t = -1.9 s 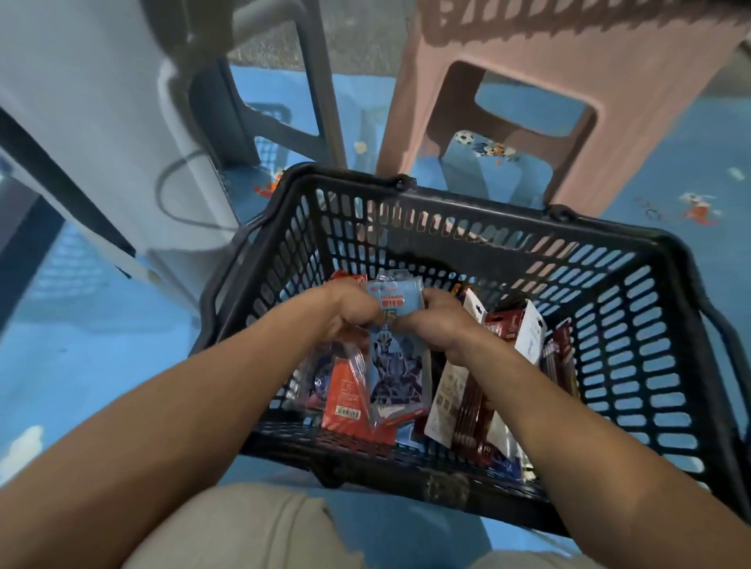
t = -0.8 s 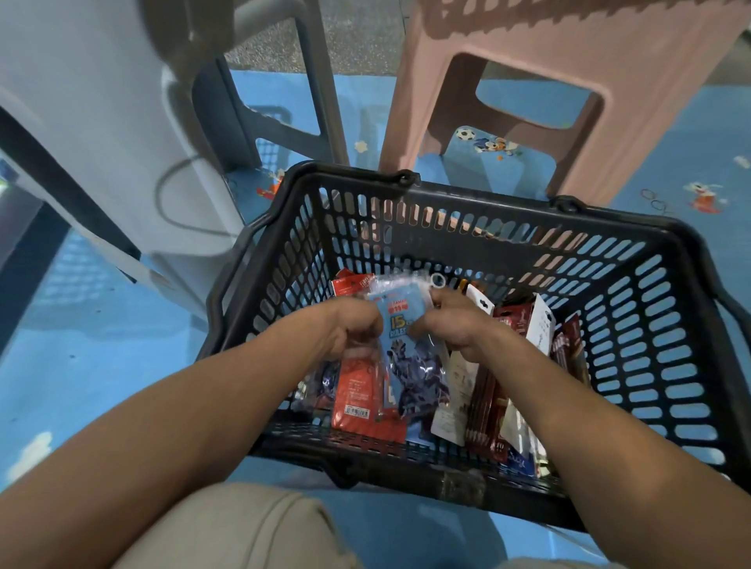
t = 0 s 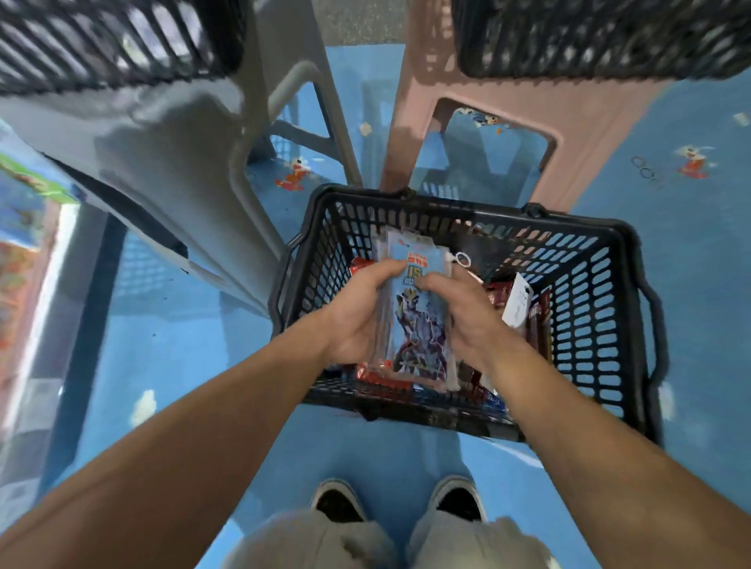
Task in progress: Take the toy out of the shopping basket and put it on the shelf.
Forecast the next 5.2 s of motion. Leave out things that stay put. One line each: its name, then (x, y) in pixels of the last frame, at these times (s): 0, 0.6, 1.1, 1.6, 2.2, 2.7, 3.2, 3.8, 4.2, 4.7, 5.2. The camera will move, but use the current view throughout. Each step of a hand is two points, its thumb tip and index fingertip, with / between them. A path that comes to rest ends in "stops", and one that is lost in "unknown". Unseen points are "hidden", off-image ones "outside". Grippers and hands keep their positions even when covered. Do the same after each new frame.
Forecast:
blue cartoon stationery packs: (415, 311) (526, 241) hidden hidden hidden outside outside outside outside outside outside
left hand: (408, 270)/(438, 282) outside unknown
right hand: (413, 286)/(409, 269) (601, 81)/(534, 160) unknown

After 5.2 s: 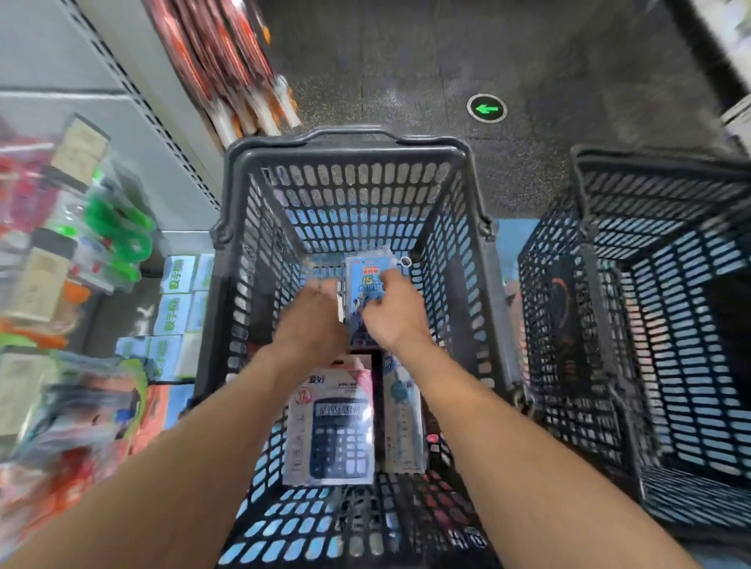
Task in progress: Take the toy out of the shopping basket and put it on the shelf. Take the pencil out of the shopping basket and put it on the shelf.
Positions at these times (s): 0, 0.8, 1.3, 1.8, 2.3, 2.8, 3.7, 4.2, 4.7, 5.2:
blue cartoon stationery packs: (368, 296) (394, 323) (415, 344) stops
red pencil packs: (519, 508) (519, 508) (519, 508) (519, 508) (507, 509) (505, 508) (464, 479) (494, 489) stops
left hand: (332, 324)/(334, 297) (680, 506)/(678, 449) outside (540, 562)/(535, 548) (506, 505)/(504, 501) (517, 498)/(511, 495) (478, 476)/(471, 444) (511, 473)/(495, 457) (512, 490)/(496, 457) (510, 489)/(493, 456)
right hand: (374, 305)/(379, 282) (736, 440)/(703, 409) outside (533, 556)/(530, 544) (512, 491)/(517, 487) (516, 469)/(515, 476) (515, 492)/(514, 493) (506, 489)/(505, 484) (555, 502)/(563, 491) (549, 504)/(557, 492)

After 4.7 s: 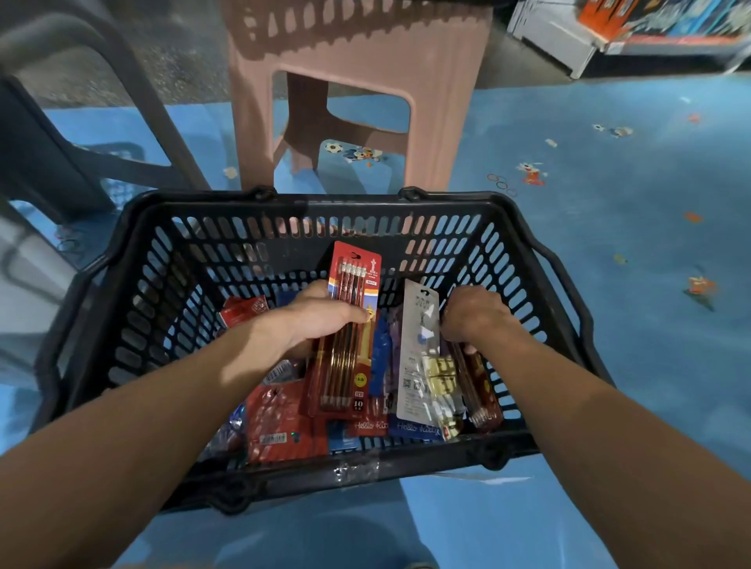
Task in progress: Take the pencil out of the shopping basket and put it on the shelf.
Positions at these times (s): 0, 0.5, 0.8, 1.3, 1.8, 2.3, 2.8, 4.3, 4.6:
red pencil packs: (347, 332) (344, 334) (343, 334) (323, 336) (334, 320) (322, 328) (355, 305) hidden hidden
left hand: (368, 315)/(341, 289) (364, 313)/(336, 289) (361, 301)/(352, 309) (332, 303)/(332, 314) (354, 265)/(353, 281) (350, 287)/(305, 301) (342, 247)/(295, 274) unknown
right hand: (451, 326)/(460, 312) (447, 340)/(456, 325) (423, 280)/(421, 290) (404, 296)/(400, 307) (348, 306)/(351, 314) (396, 344)/(417, 337) (405, 293)/(388, 286) unknown

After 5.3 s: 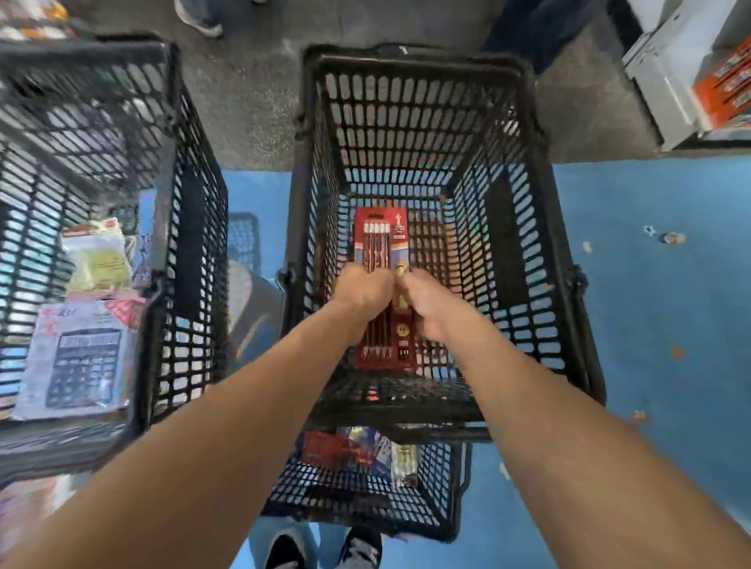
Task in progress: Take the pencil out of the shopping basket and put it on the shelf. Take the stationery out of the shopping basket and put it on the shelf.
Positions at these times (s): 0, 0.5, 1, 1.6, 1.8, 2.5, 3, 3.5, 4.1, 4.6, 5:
red pencil packs: (383, 289) (370, 307) (367, 302) stops
yellow and white eraser pack: (404, 461) (404, 461) (404, 461) (404, 461) (404, 461) (404, 461) (404, 461) (403, 468) (408, 448) (402, 444) (407, 431)
left hand: (385, 277)/(381, 278) (367, 285)/(361, 291) (367, 292)/(364, 290) (361, 279)/(356, 279) (378, 249)/(383, 253) (360, 555)/(368, 555) (392, 498)/(385, 497) (388, 435)/(378, 432) (388, 439)/(380, 430) (391, 431)/(383, 421) (395, 428)/(383, 427)
right hand: (382, 284)/(376, 286) (356, 304)/(371, 304) (378, 310)/(379, 293) (374, 295)/(372, 290) (372, 257)/(367, 252) (367, 539)/outside (413, 503)/(415, 512) (399, 461)/(392, 437) (405, 427)/(408, 431) (398, 432)/(409, 422) (403, 417)/(404, 424)

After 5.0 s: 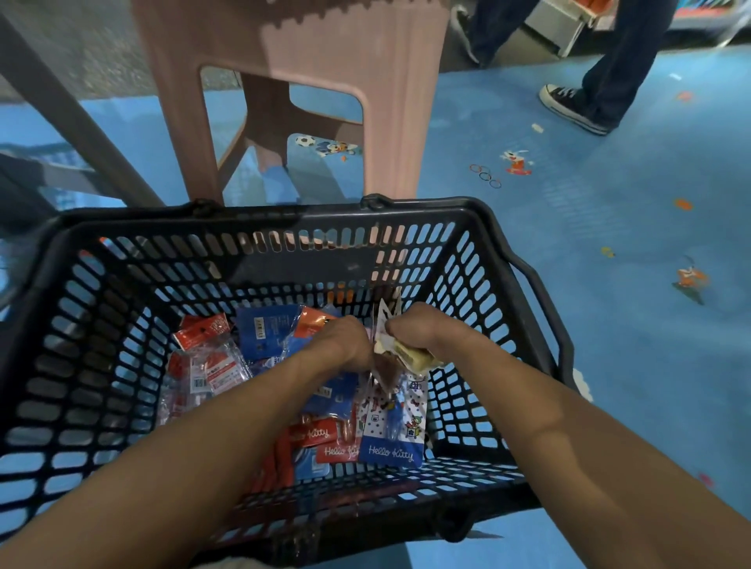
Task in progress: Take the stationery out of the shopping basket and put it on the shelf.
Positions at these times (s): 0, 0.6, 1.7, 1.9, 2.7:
pink stationery packs: (385, 350) (380, 346) (412, 280) hidden hidden
yellow and white eraser pack: (407, 350) (412, 339) (566, 388) hidden hidden
left hand: (384, 355)/(361, 357) (393, 330)/(380, 333) (439, 174)/(351, 262) unknown
right hand: (392, 327)/(398, 337) (369, 318)/(369, 332) (430, 280)/(384, 268) unknown

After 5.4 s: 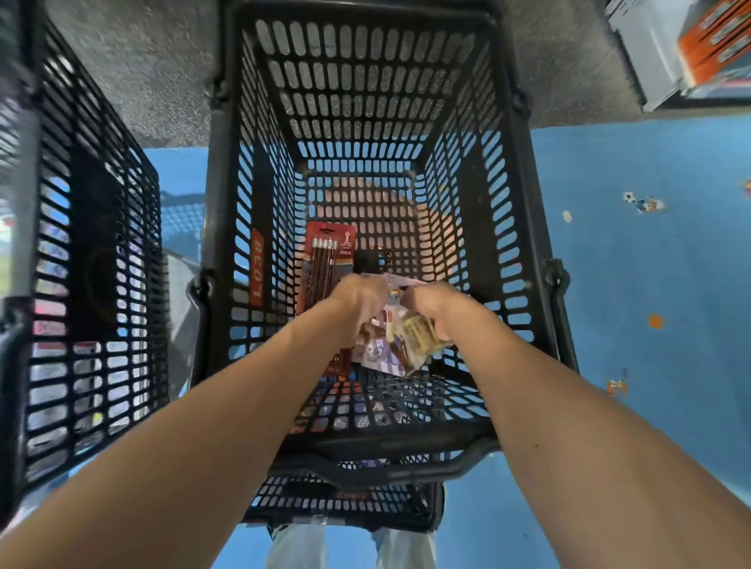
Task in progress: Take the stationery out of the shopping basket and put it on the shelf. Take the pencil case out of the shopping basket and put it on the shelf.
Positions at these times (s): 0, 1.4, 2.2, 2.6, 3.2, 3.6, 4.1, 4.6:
pink stationery packs: (385, 328) (390, 298) stops
yellow and white eraser pack: (417, 334) outside outside outside outside outside stops
left hand: (383, 286)/(380, 296) outside outside outside outside outside outside (306, 543)/(303, 552)
right hand: (394, 306)/(401, 308) outside (20, 246)/(14, 253) (0, 272)/(17, 263) outside outside outside (331, 521)/(336, 537)

